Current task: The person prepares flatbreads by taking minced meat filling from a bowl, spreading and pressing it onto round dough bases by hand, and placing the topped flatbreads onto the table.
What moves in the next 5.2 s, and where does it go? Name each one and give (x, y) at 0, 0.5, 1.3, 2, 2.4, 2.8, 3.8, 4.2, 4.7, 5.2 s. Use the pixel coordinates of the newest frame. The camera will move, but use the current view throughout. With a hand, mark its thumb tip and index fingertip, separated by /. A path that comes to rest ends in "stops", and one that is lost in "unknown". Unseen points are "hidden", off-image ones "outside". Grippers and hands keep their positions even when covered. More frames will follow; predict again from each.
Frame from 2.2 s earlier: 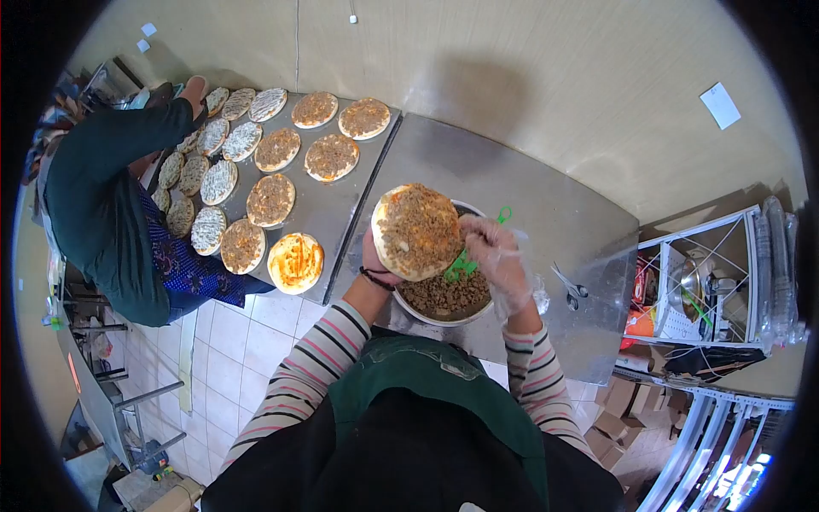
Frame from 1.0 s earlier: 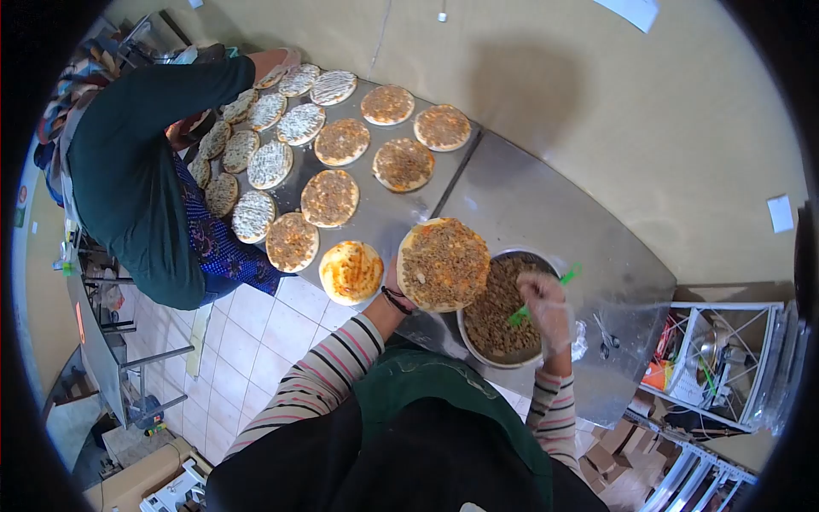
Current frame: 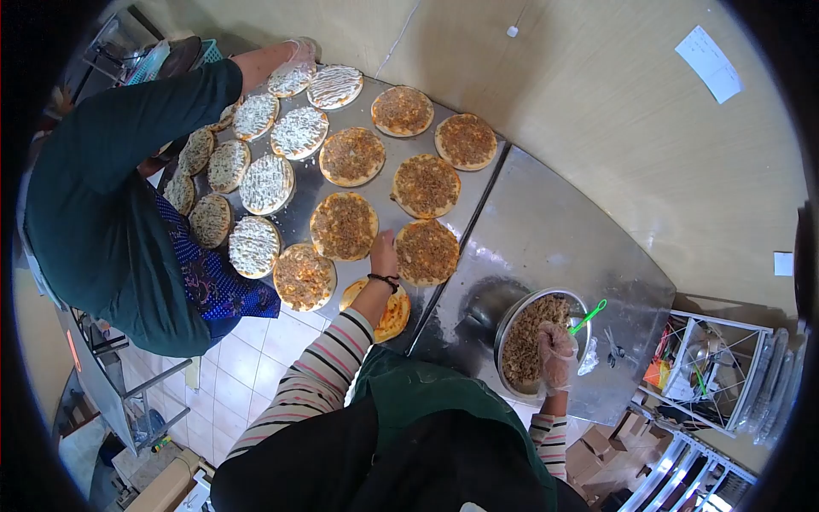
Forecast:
left hand: (380, 226)/(393, 237) (371, 178)/(385, 189) (388, 199)/(390, 200) (399, 211)/(394, 209) (438, 186)/(435, 185) (454, 182)/(452, 184) (414, 332)/(414, 331) (373, 368)/(369, 368) (371, 369)/(378, 365) (371, 370)/(376, 366)
right hand: (542, 336)/(544, 330) (546, 339)/(548, 333) (543, 344)/(544, 339) (546, 348)/(548, 342) (551, 348)/(553, 341) (551, 363)/(555, 356) (481, 227)/(482, 226) (451, 199)/(455, 203) (442, 186)/(451, 187) (434, 164)/(439, 161)

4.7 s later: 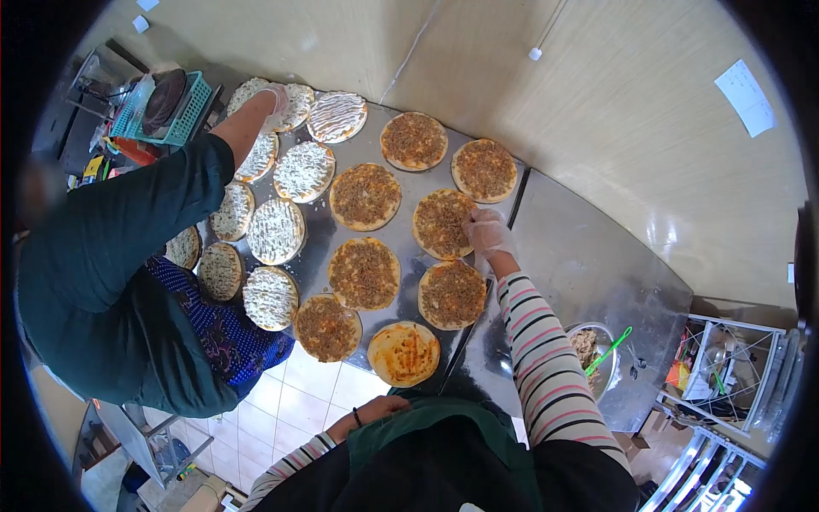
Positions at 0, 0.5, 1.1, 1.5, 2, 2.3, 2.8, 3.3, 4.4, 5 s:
flatbread with orange sauce: (404, 353) (404, 353) (404, 353) (404, 353) (401, 347) (410, 353) hidden hidden hidden (576, 398)
green plastic spatula: (604, 356) (604, 356) (604, 356) (604, 356) (604, 356) (604, 356) (604, 356) (608, 394) (620, 385) (620, 385)
left hand: (406, 416)/(412, 410) (408, 420)/(412, 414) (360, 385)/(376, 382) (356, 380)/(378, 370) (360, 365)/(376, 346) (372, 353)/(382, 332) unknown
right hand: (465, 224)/(473, 223) (453, 198)/(458, 194) (589, 352)/(586, 347) (585, 349)/(589, 334) (569, 385)/(566, 373) (575, 358)/(578, 344) (594, 390)/(592, 381) (612, 380)/(610, 379) (554, 396)/(556, 383) (607, 396)/(606, 384)

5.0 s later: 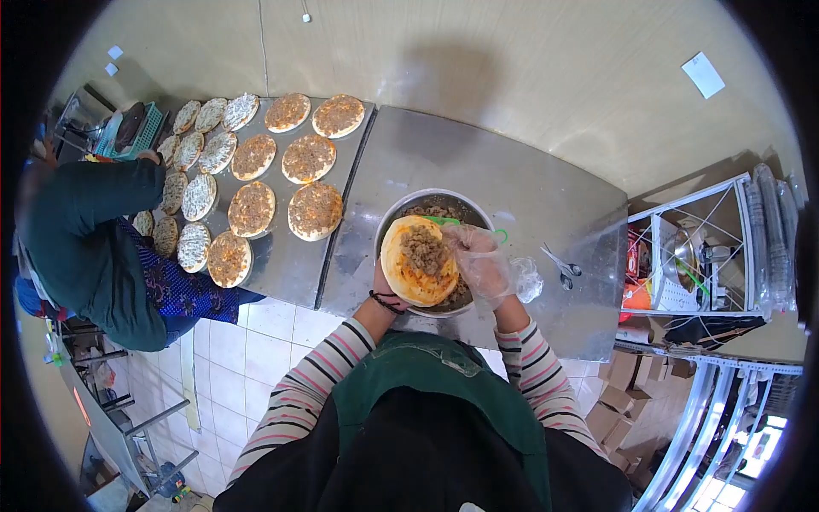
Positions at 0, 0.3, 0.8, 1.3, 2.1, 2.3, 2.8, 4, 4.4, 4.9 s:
flatbread with orange sauce: (420, 261) (422, 250) (418, 240) (415, 236) (415, 233) (416, 239) (419, 247) (380, 246) (392, 242) (401, 236)
left hand: (392, 241)/(422, 230) (396, 229)/(425, 218) (392, 221)/(421, 209) (391, 215)/(418, 202) (385, 210)/(415, 194) (384, 220)/(412, 206) (392, 226)/(418, 213) (345, 233)/(372, 218) (359, 226)/(387, 209) (368, 216)/(396, 198)
right hand: (447, 244)/(440, 231) (440, 263)/(436, 253) (429, 250)/(427, 243) (412, 240)/(412, 234) (419, 255)/(416, 246) (443, 222)/(441, 211) (418, 217)/(420, 214) (433, 288)/(436, 287) (431, 264)/(426, 257) (446, 249)/(443, 239)

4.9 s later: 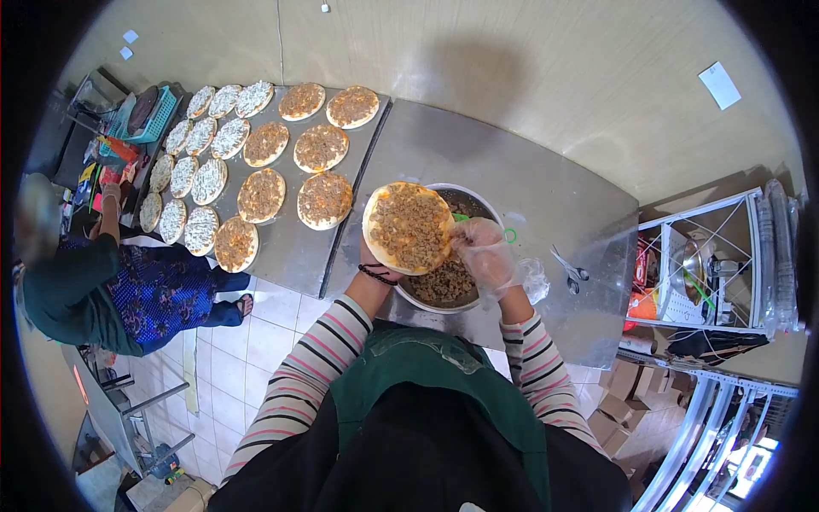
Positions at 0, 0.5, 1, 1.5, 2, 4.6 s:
flatbread with orange sauce: (408, 228) (410, 232) (416, 243) (421, 247) (420, 249) (397, 239)
left hand: (376, 206)/(405, 189) (373, 216)/(403, 203) (381, 226)/(409, 213) (389, 225)/(416, 216) (390, 228)/(414, 215) (359, 227)/(384, 214)
right hand: (452, 244)/(450, 233) (442, 241)/(440, 233) (444, 222)/(446, 216) (431, 210)/(427, 204) (414, 208)/(416, 208) (450, 243)/(448, 239)

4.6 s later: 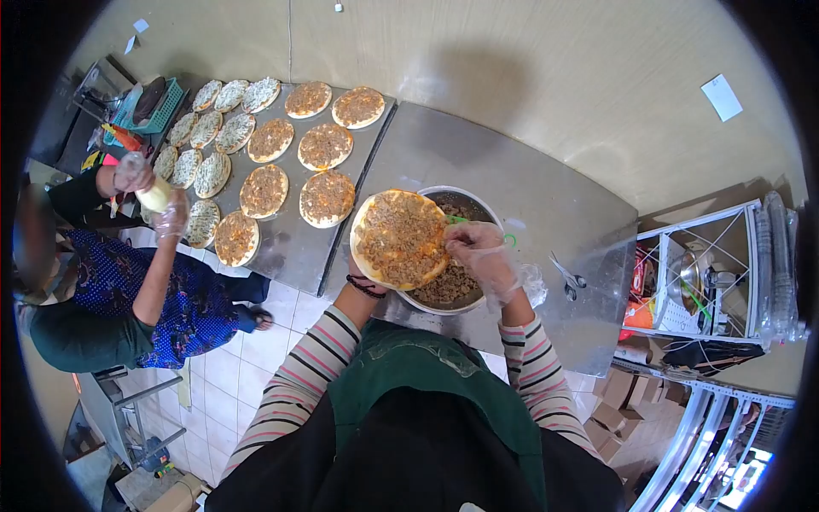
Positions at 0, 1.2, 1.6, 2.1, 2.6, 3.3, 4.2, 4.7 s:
flatbread with orange sauce: (399, 239) (407, 246) (401, 240) hidden hidden (308, 275) (288, 250) (301, 262)
right hand: (452, 244)/(450, 240) (426, 209)/(425, 207) (443, 244)/(442, 241) (433, 278)/(429, 270) (407, 259)/(408, 252) (456, 287)/(449, 265) (451, 268)/(453, 248) (523, 285)/(534, 278)

